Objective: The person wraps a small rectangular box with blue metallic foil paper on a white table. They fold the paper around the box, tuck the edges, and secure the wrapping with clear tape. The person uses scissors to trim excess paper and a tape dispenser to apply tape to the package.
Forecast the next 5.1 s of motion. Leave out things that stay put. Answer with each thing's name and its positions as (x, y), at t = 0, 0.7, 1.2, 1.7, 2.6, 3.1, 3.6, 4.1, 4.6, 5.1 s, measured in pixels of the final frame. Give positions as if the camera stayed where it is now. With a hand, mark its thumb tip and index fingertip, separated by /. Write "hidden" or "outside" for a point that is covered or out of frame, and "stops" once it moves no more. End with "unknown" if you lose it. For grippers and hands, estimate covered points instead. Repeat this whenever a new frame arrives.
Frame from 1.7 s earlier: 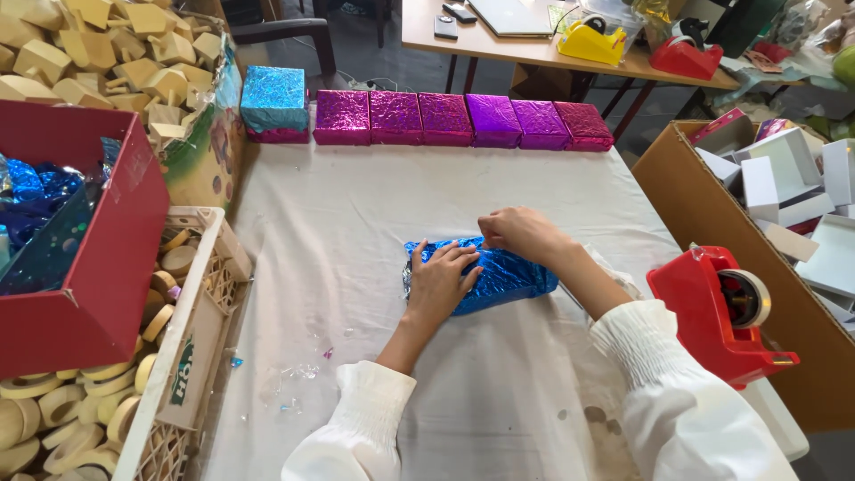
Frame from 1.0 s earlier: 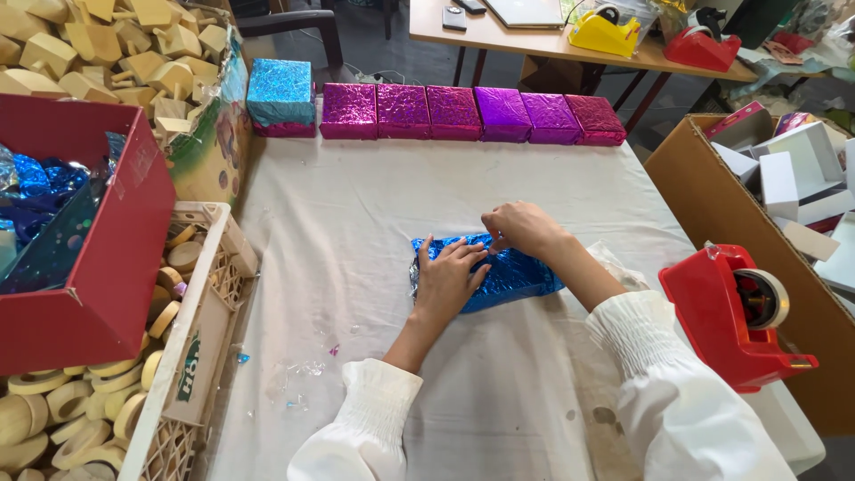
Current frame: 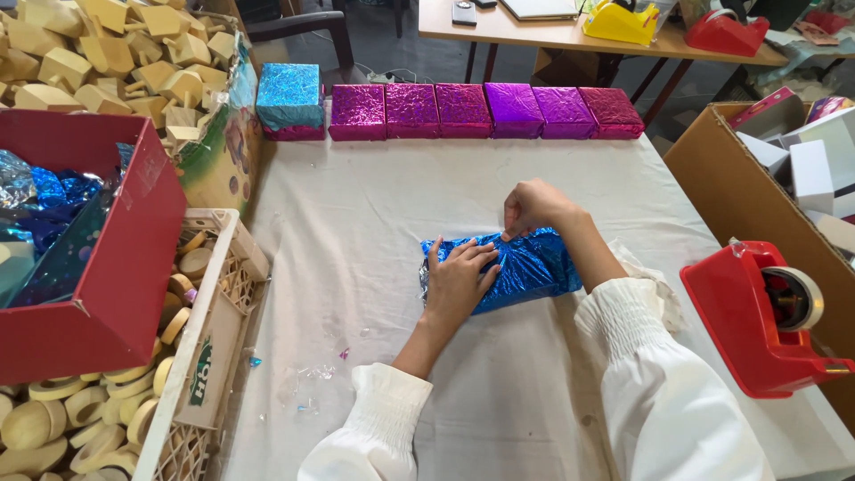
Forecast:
box wrapped in blue metallic foil: (500, 271) (498, 272) (503, 271) (501, 271) (515, 247) (506, 265) (500, 284) (505, 285) (501, 278) (499, 278)
left hand: (497, 268)/(495, 254) (499, 267)/(497, 254) (498, 266)/(497, 249) (474, 236)/(468, 236) (500, 254)/(475, 224) (502, 253)/(461, 221) (476, 257)/(454, 244) (488, 303)/(461, 272) (487, 346)/(464, 296) (472, 339)/(463, 293)
right hand: (507, 240)/(513, 230) (545, 185)/(545, 183) (539, 268)/(552, 290) (534, 268)/(551, 272) (546, 258)/(555, 229) (539, 263)/(546, 238) (537, 271)/(534, 266) (539, 281)/(547, 269) (497, 347)/(496, 323) (508, 336)/(504, 324)

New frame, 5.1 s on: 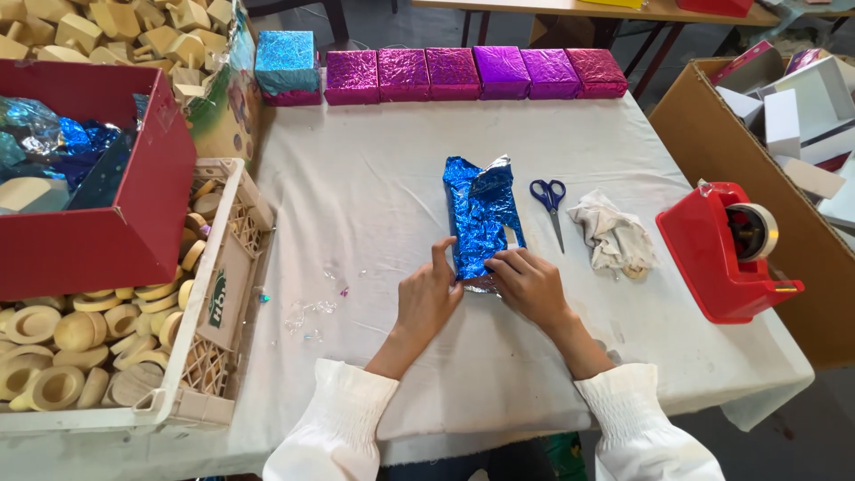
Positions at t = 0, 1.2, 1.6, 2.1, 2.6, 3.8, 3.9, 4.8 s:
left hand: (460, 281)/(451, 237) (474, 274)/(460, 238) (461, 273)/(468, 261) (475, 292)/(474, 273) (469, 287)/(469, 281) (474, 274)/(444, 232) (483, 286)/(462, 240) (485, 273)/(483, 227)
right hand: (492, 275)/(487, 263) (516, 248)/(536, 218) (526, 256)/(535, 236) (519, 260)/(521, 250) (515, 277)/(505, 261) (515, 246)/(529, 219) (525, 236)/(538, 212) (489, 279)/(507, 229)

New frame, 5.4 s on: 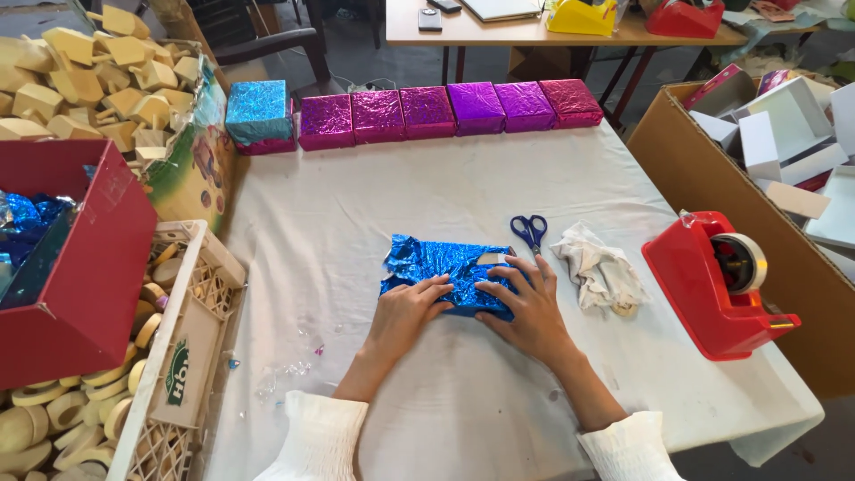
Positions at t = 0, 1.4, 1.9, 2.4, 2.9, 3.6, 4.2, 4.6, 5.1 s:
strip of clear tape: hidden hidden hidden (781, 304) (762, 294) (770, 280) (773, 330) (753, 346) (564, 295)
left hand: (451, 307)/(450, 286) (474, 320)/(466, 280) (469, 309)/(469, 281) (468, 298)/(462, 278) stops
right hand: (476, 319)/(478, 287) (483, 317)/(477, 290) (527, 272)/(532, 251) (798, 298)/(805, 310) (777, 300)/(773, 305) (791, 296)/(792, 284) (783, 335)/(806, 340) (752, 350)/(774, 361) (571, 291)/(578, 283)

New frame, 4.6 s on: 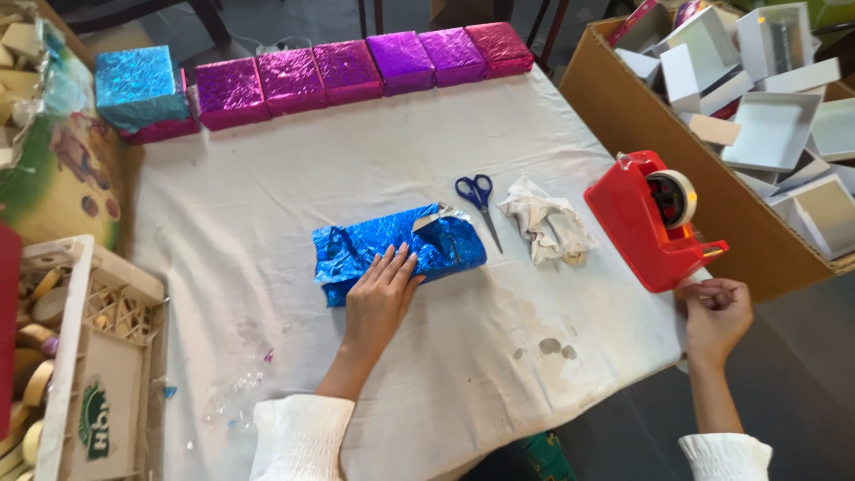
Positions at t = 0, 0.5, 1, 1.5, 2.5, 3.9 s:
strip of clear tape: (689, 282) (519, 261) (422, 235) (422, 235) (429, 227) hidden
left hand: (422, 278)/(413, 255) (425, 278)/(416, 256) (424, 279)/(416, 257) (425, 279)/(417, 256) (425, 278)/(417, 256) (309, 240)/(310, 251)
right hand: (689, 286)/(707, 293) (526, 256)/(532, 247) (416, 231)/(423, 224) (419, 231)/(437, 223) (427, 226)/(439, 216) (426, 259)/(428, 228)

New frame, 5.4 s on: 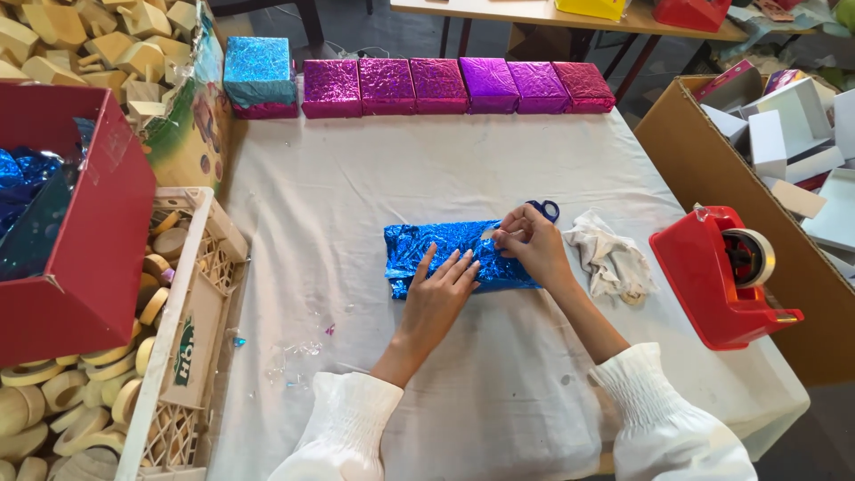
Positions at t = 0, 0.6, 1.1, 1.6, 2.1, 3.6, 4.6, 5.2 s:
strip of clear tape: (492, 237) (484, 234) (485, 237) (488, 230) (486, 236) (510, 222) (486, 240) hidden
left hand: (477, 285)/(477, 265) (474, 283)/(476, 265) (474, 281)/(476, 264) (456, 233)/(452, 230) (473, 231)/(467, 224) (496, 272)/(479, 246) (490, 265)/(474, 244) (487, 262)/(472, 244)
right hand: (497, 232)/(505, 226) (480, 231)/(493, 224) (482, 228)/(488, 222) (490, 229)/(498, 221) (490, 232)/(500, 222) (522, 209)/(517, 203) (484, 234)/(499, 229) (504, 236)/(509, 226)

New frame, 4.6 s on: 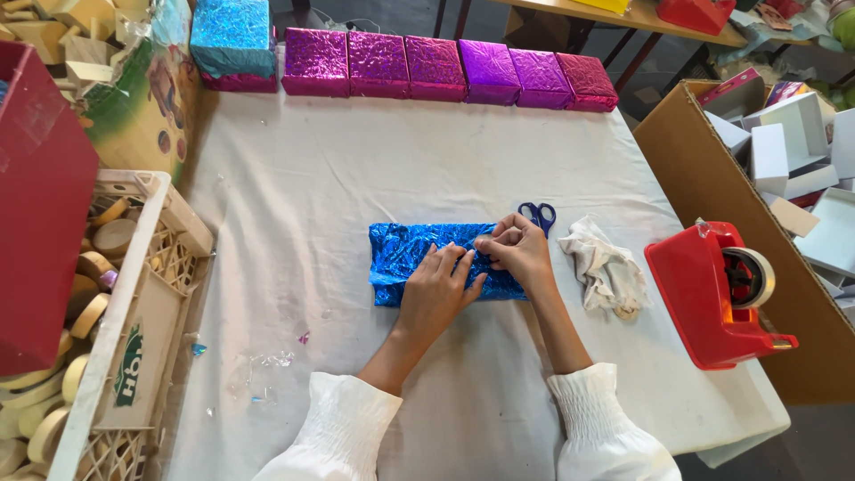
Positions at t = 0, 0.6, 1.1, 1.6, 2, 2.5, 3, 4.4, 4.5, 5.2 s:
box wrapped in blue metallic foil: (449, 263) (445, 260) (447, 260) (445, 259) (443, 260) (445, 259) (461, 266) (481, 232) (482, 241) (496, 248)
left hand: (483, 275)/(468, 251) (481, 272)/(466, 251) (480, 272)/(466, 250) (480, 272)/(464, 251) (479, 272)/(464, 251) (482, 273)/(467, 248) (459, 236)/(456, 225) (457, 240)/(433, 188) (464, 248)/(442, 193) (515, 216)/(507, 202)
right hand: (478, 240)/(495, 235) (501, 245)/(507, 235) (501, 258)/(487, 250) (492, 258)/(486, 253) (481, 249)/(468, 240) (489, 246)/(475, 233) (543, 217)/(543, 207) (516, 236)/(523, 204) (521, 233)/(527, 205) (510, 243)/(516, 217)

